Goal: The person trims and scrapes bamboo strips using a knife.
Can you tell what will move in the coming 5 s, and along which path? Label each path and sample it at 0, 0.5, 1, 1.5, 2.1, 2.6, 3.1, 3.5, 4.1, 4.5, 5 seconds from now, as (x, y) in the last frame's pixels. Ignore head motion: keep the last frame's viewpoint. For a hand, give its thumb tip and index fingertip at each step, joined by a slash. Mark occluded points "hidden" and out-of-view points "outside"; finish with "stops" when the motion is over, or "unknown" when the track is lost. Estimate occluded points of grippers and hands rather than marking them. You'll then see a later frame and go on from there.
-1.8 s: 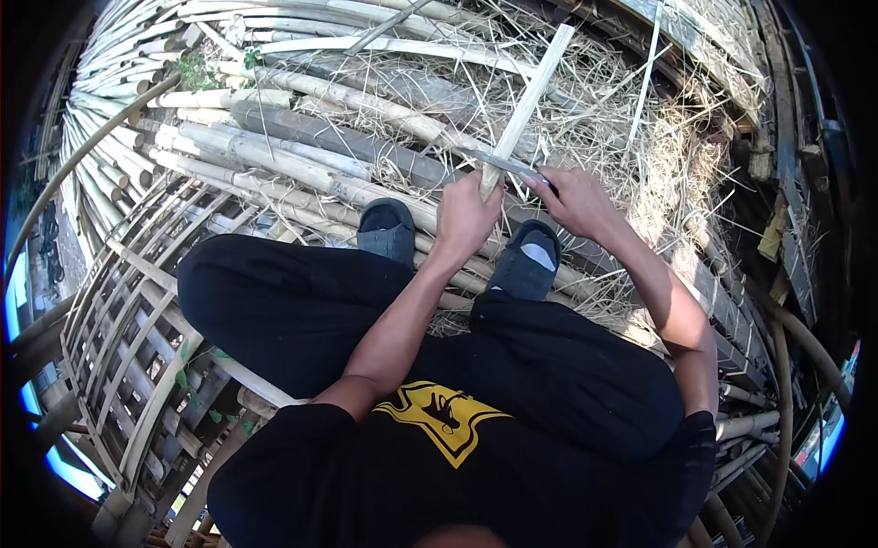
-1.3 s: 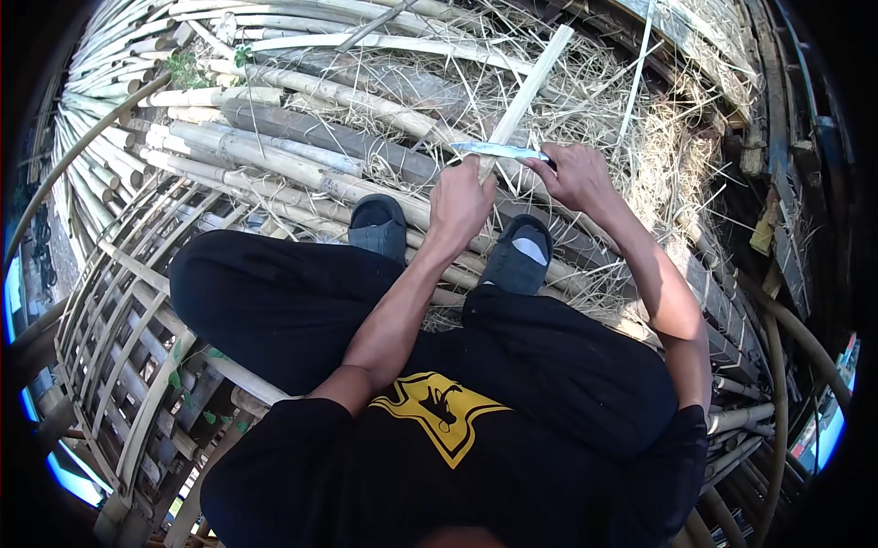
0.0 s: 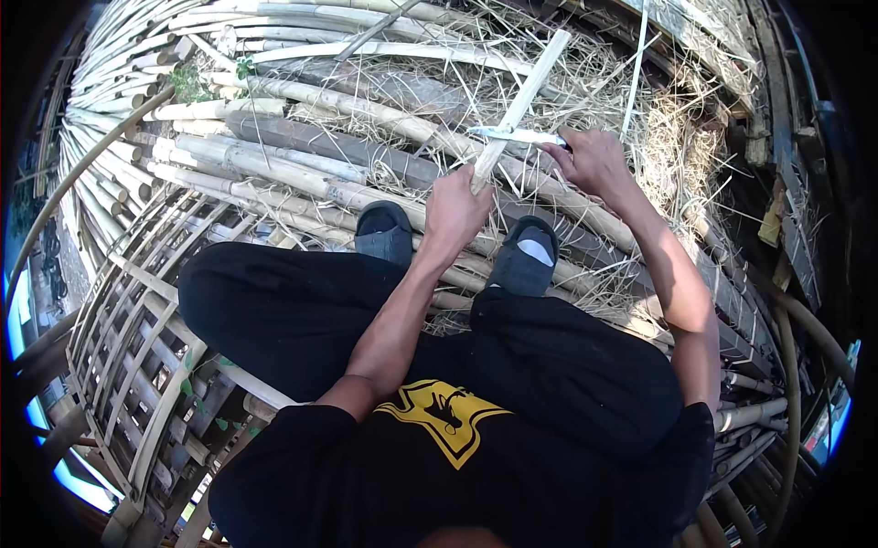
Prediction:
flat bamboo strip: (497, 142) (501, 136) (501, 147) (508, 130) (517, 162) (493, 168) (493, 175) (486, 170) (487, 169) (497, 179) (495, 163)
knife with black handle: (535, 137) (557, 112) (514, 169) (677, 71) (564, 101) (528, 157) (576, 96) (688, 100) (518, 166) (681, 101) (520, 162)
left hand: (486, 184)/(476, 183) (500, 180)/(483, 182) (502, 186)/(482, 191) (506, 176)/(489, 176) (514, 178)/(516, 197) (505, 174)/(501, 193) (506, 178)/(499, 198) (496, 178)/(490, 201) (495, 179)/(481, 182) (495, 199)/(486, 201) (498, 179)/(492, 174)
right hand: (544, 143)/(573, 148) (569, 127)/(584, 149) (518, 175)/(541, 183) (678, 87)/(668, 109) (567, 111)/(574, 134) (535, 162)/(553, 166) (581, 101)/(596, 117) (685, 103)/(680, 121) (526, 172)/(537, 175) (681, 110)/(679, 123) (534, 164)/(547, 175)

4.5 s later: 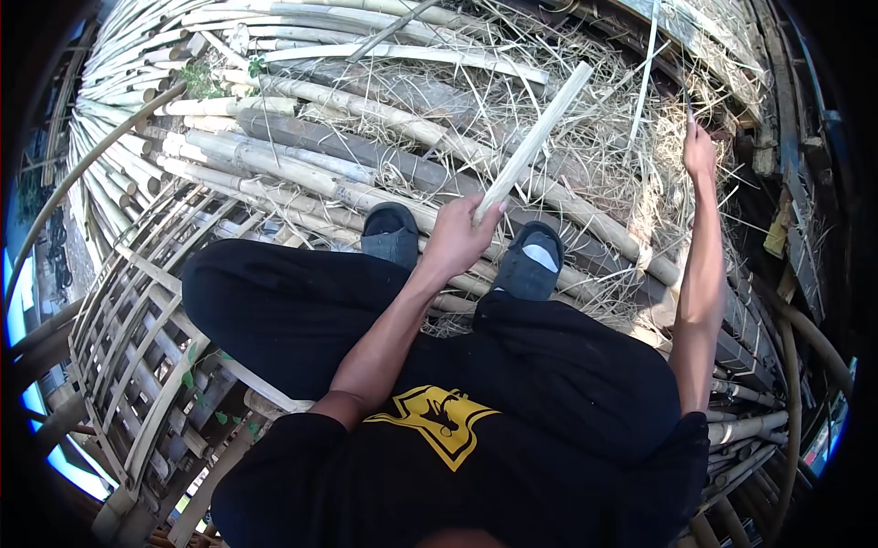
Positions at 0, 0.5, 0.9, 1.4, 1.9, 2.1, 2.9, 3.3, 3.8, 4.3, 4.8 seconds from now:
flat bamboo strip: (503, 184) (502, 167) (505, 174) (511, 168) (503, 177) (501, 180) (512, 159) (509, 159) (516, 168) (514, 161) (516, 169)
knife with black handle: (689, 110) (527, 167) (531, 171) (601, 135) (516, 193) (521, 192) (583, 132) (523, 195) (534, 184) (715, 132) (560, 188)
left hand: (501, 203)/(493, 205) (504, 183)/(499, 178) (502, 190)/(496, 192) (511, 197)/(504, 178) (499, 193)/(490, 201) (499, 197)/(490, 204) (515, 184)/(502, 193) (509, 188)/(498, 195) (515, 195)/(501, 206) (508, 200)/(493, 216) (513, 198)/(496, 208)
right hand: (689, 118)/(686, 131) (541, 169)/(554, 180) (540, 172)/(554, 179) (604, 146)/(611, 173) (526, 200)/(544, 215) (526, 197)/(544, 207) (589, 146)/(598, 164) (531, 204)/(548, 209) (544, 190)/(558, 191) (713, 145)/(708, 159) (571, 201)/(582, 210)

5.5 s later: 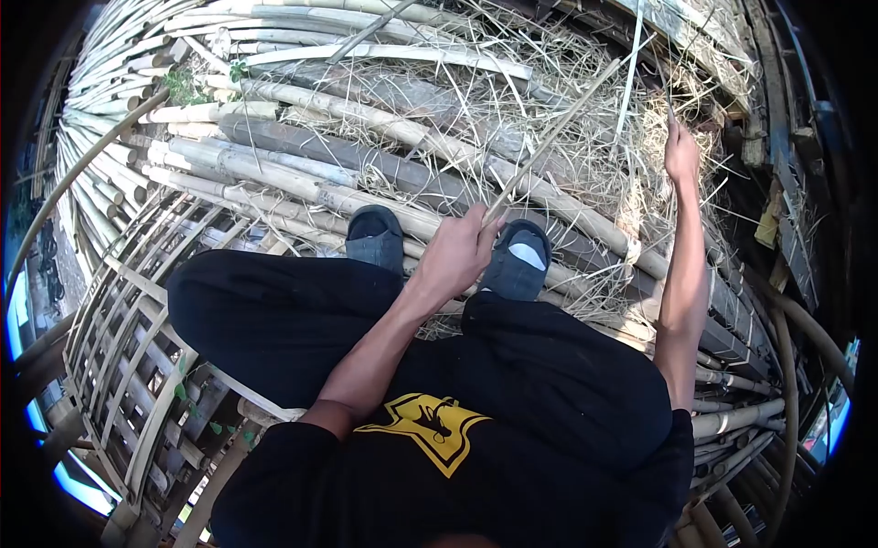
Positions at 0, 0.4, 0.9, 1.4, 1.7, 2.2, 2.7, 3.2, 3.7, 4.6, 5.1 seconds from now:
flat bamboo strip: (509, 190) (496, 179) (490, 177) (484, 165) (499, 156) (476, 174) (499, 185) (502, 189) (501, 182) (504, 201) (495, 190)
knife with black handle: (671, 112) (585, 141) (504, 202) (525, 160) (734, 136) (558, 173) (552, 154) (649, 132) (530, 168) (610, 124) (573, 129)
left hand: (499, 214)/(483, 223) (493, 203)/(477, 213) (485, 202)/(469, 207) (482, 189)/(466, 198) (492, 196)/(477, 205) (485, 191)/(475, 215) (497, 206)/(480, 214) (500, 213)/(483, 225) (500, 208)/(484, 228) (503, 224)/(486, 249) (497, 210)/(481, 242)
right hand: (671, 119)/(668, 134) (591, 160)/(598, 180) (512, 213)/(529, 218) (530, 166)/(550, 167) (724, 141)/(706, 164) (565, 190)/(571, 203) (557, 167)/(572, 176) (648, 137)/(643, 161) (538, 176)/(554, 185) (609, 126)/(618, 136) (564, 139)/(581, 170)

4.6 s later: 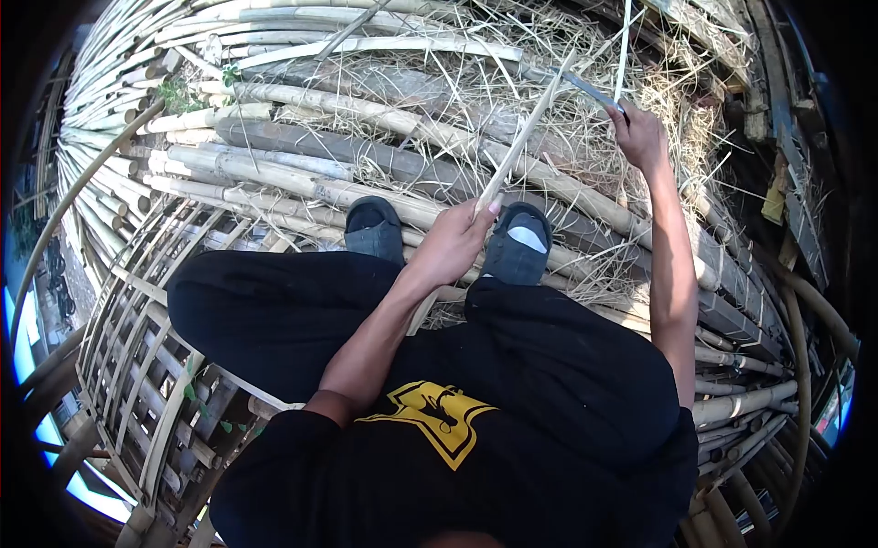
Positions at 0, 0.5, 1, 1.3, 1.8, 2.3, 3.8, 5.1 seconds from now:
flat bamboo strip: (495, 184) (486, 173) (500, 179) (504, 183) (452, 171) (494, 139) (467, 159) (474, 163)
knife with black handle: (604, 100) (564, 106) (577, 73) (583, 80) (717, 83) outside (499, 91) (658, 4)
left hand: (495, 206)/(480, 234) (488, 193)/(475, 226) (499, 203)/(485, 226) (506, 205)/(492, 222) (457, 196)/(453, 225) (492, 166)/(496, 195) (468, 151)/(472, 188) (477, 158)/(476, 189)
right hand: (601, 102)/(613, 112) (555, 118)/(576, 148) (589, 92)/(600, 99) (598, 91)/(607, 94) (710, 82)/(714, 100) outside (510, 101)/(532, 105) (657, 6)/(660, 19)

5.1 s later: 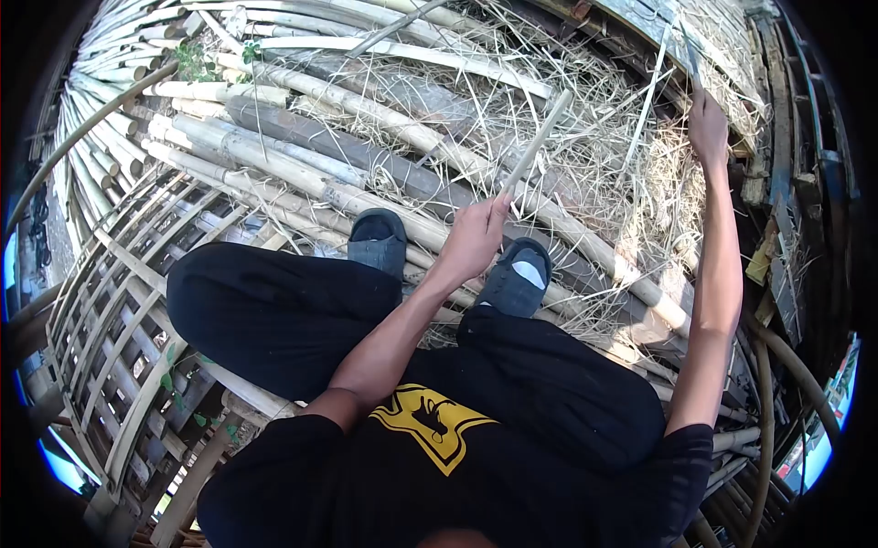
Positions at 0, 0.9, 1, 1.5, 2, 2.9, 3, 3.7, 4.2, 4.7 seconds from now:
knife with black handle: (696, 75) (571, 121) (690, 85) (550, 152) (555, 141) (561, 146) (557, 147) (722, 70) (586, 116) (585, 146)
left hand: (507, 195)/(497, 223) (506, 196)/(497, 229) (516, 207)/(503, 239) (507, 190)/(494, 229) (500, 183)/(491, 221) (495, 181)/(487, 221) (495, 182)/(486, 221) (511, 194)/(493, 236) (506, 192)/(492, 231) (506, 188)/(496, 230)
right hand: (695, 79)/(693, 88) (578, 131)/(597, 130) (688, 93)/(682, 115) (557, 166)/(570, 169) (559, 147)/(584, 143) (555, 160)/(577, 160) (555, 158)/(573, 157) (718, 82)/(706, 108) (593, 125)/(610, 133) (561, 141)/(551, 160)

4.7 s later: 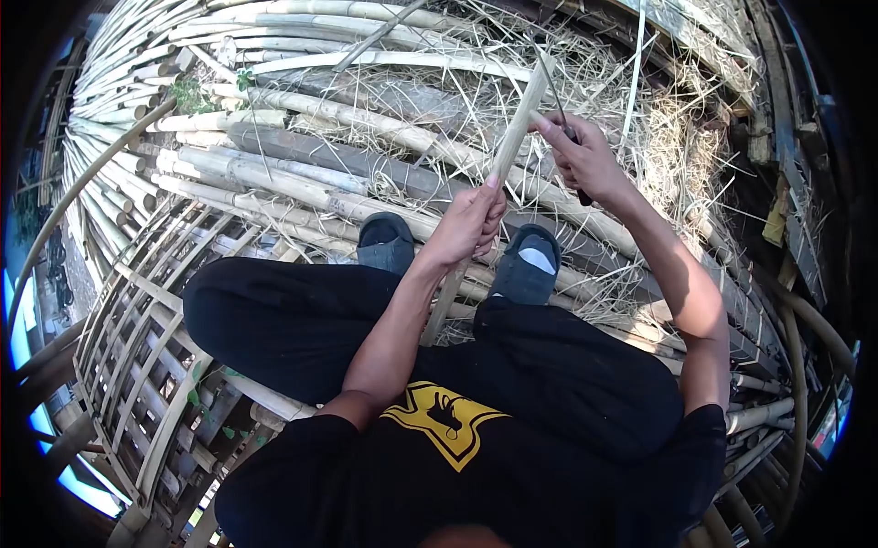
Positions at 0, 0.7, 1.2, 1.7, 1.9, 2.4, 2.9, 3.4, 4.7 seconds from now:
flat bamboo strip: (491, 189) (522, 165) (511, 156) (506, 142) (503, 161) (497, 180) (459, 208) (518, 107) (490, 126)
knife with black handle: (564, 121) (623, 81) (523, 152) (581, 111) (516, 158) (653, 89) (553, 180) (553, 153) (495, 196)
left hand: (492, 174)/(489, 218) (513, 196)/(509, 220) (501, 190)/(493, 224) (495, 189)/(490, 223) (496, 191)/(483, 211) (490, 200)/(472, 215) (476, 216)/(451, 210) (485, 183)/(462, 148) (480, 186)/(496, 207)
right hand: (537, 119)/(534, 141) (618, 70)/(602, 92) (536, 160)/(550, 161) (592, 124)/(602, 142) (528, 164)/(545, 175) (636, 106)/(644, 107) (561, 192)/(563, 184) (532, 166)/(534, 189) (511, 203)/(525, 204)

